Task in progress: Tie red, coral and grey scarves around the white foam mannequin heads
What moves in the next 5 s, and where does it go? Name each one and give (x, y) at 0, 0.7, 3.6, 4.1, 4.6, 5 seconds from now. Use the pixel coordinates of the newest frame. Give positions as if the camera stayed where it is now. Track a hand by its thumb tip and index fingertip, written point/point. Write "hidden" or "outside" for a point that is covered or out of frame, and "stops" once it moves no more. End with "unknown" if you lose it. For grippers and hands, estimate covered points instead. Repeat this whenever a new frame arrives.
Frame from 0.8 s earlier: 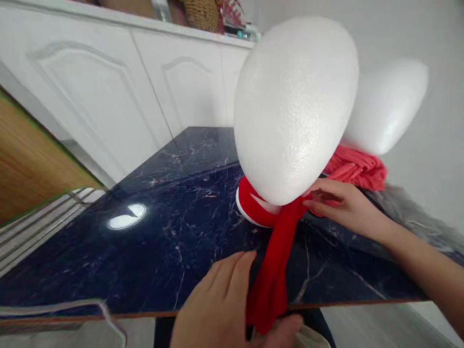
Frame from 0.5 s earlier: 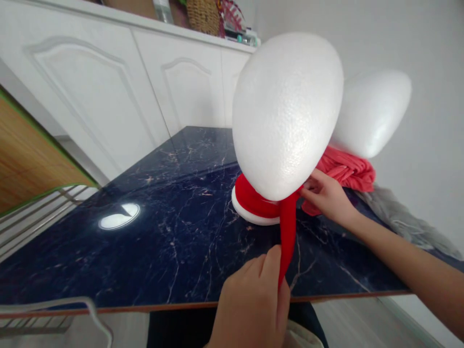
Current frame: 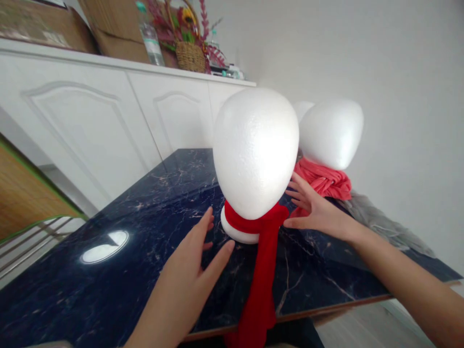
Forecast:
white foam mannequin head: (254, 159) (420, 134) hidden (224, 151) (231, 146) (231, 146)
red scarf: (268, 228) (388, 237) hidden (257, 218) (252, 202) (257, 207)
left hand: (230, 241)/(213, 211) (376, 263)/(354, 188) unknown
right hand: (283, 223)/(287, 171) (389, 206)/(365, 168) unknown

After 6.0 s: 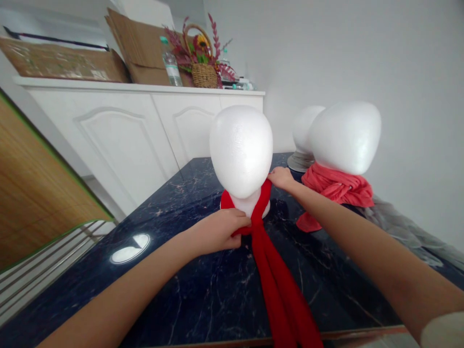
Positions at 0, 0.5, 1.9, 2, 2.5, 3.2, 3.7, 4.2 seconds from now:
white foam mannequin head: (242, 157) (242, 157) (242, 157) (242, 157) (242, 157) (242, 157) (241, 159) (148, 109)
red scarf: (257, 224) (254, 224) (221, 223) (216, 219) (238, 211) (262, 223) (275, 248) (275, 248)
left hand: (238, 235)/(246, 236) (240, 229)/(249, 227) (204, 223)/(209, 226) (198, 222)/(201, 224) (175, 216)/(181, 217) (220, 202)/(219, 182) (252, 209)/(228, 180) (188, 168)/(173, 149)
right hand: (268, 178)/(268, 184) (268, 215)/(257, 213) (273, 203)/(273, 204) (277, 200)/(277, 201) (302, 191)/(299, 193) (294, 202)/(282, 200) (285, 245)/(294, 245) (277, 243)/(281, 244)

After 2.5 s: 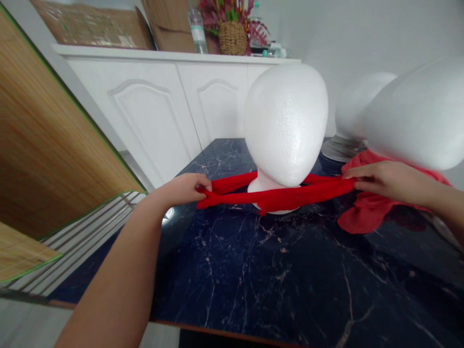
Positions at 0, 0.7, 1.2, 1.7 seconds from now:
white foam mannequin head: (285, 131) (285, 131) (285, 138) (181, 68)
red scarf: (268, 198) (294, 214) (316, 247) (316, 247)
left hand: (203, 196)/(208, 198) (251, 187)/(250, 164) (286, 198)/(260, 163) (218, 146)/(202, 123)
right hand: (350, 183)/(341, 186) (337, 196)/(320, 191) (332, 246)/(338, 246) (320, 241)/(320, 241)

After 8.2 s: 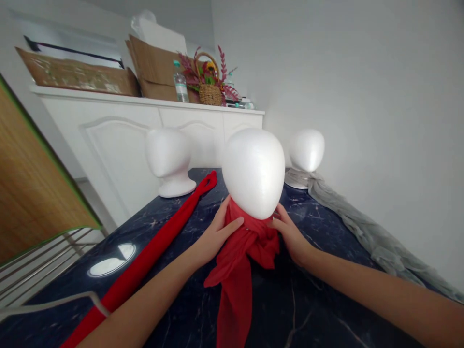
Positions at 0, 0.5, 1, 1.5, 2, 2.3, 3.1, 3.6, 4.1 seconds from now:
white foam mannequin head: (253, 177) (251, 178) (251, 178) (251, 178) (251, 178) (251, 178) (251, 178) (246, 161) (114, 169)
coral scarf: (243, 244) (256, 239) (253, 231) (242, 234) (244, 240) (246, 238) (294, 220) (300, 229) (300, 229)
left hand: (242, 217)/(234, 194) (248, 243)/(257, 228) (254, 241)/(257, 242) (216, 244)/(217, 242) (232, 250)/(230, 224) (221, 240)/(231, 227) (243, 233)/(229, 203) (242, 218)/(225, 191) (139, 202)/(125, 189)
right hand: (267, 223)/(267, 198) (280, 225)/(267, 219) (271, 224)/(264, 222) (293, 211)/(286, 209) (280, 236)/(273, 238) (301, 222)/(294, 227) (282, 212)/(276, 196) (247, 222)/(235, 199) (279, 258)/(272, 249)

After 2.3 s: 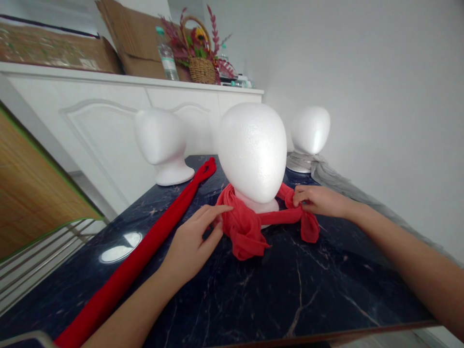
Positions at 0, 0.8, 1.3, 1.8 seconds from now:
white foam mannequin head: (252, 158) (252, 158) (246, 139) (99, 154)
coral scarf: (248, 222) (297, 204) (307, 211) (307, 211)
left hand: (223, 225)/(233, 212) (246, 218)/(229, 188) (244, 202)/(224, 174) (132, 189)/(117, 176)
right hand: (304, 205)/(297, 211) (285, 196)/(278, 180) (250, 206)/(235, 182) (283, 241)/(275, 233)

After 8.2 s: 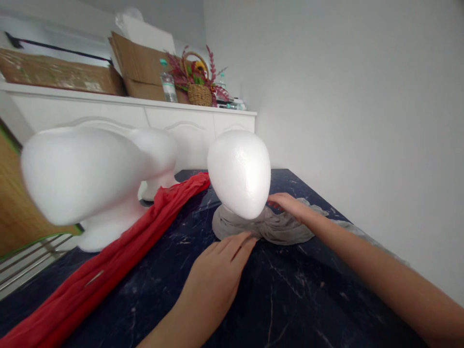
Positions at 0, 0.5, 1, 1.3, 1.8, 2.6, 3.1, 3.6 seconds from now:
grey scarf: (272, 227) (271, 226) (271, 240) (269, 241) (267, 246) (247, 247) (245, 248) (280, 240)
left hand: (232, 258)/(251, 240) (245, 237)/(249, 231) (225, 257)/(236, 261) (238, 257)/(244, 242) (223, 257)/(230, 260) (214, 249)/(221, 245) (225, 249)/(214, 265) (208, 223)/(201, 212)
right hand: (266, 197)/(267, 203) (261, 207)/(268, 208) (258, 195)/(258, 198) (272, 199)/(272, 201) (270, 221)/(264, 223) (280, 245)/(262, 227) (289, 237)/(281, 242) (311, 225)/(302, 225)

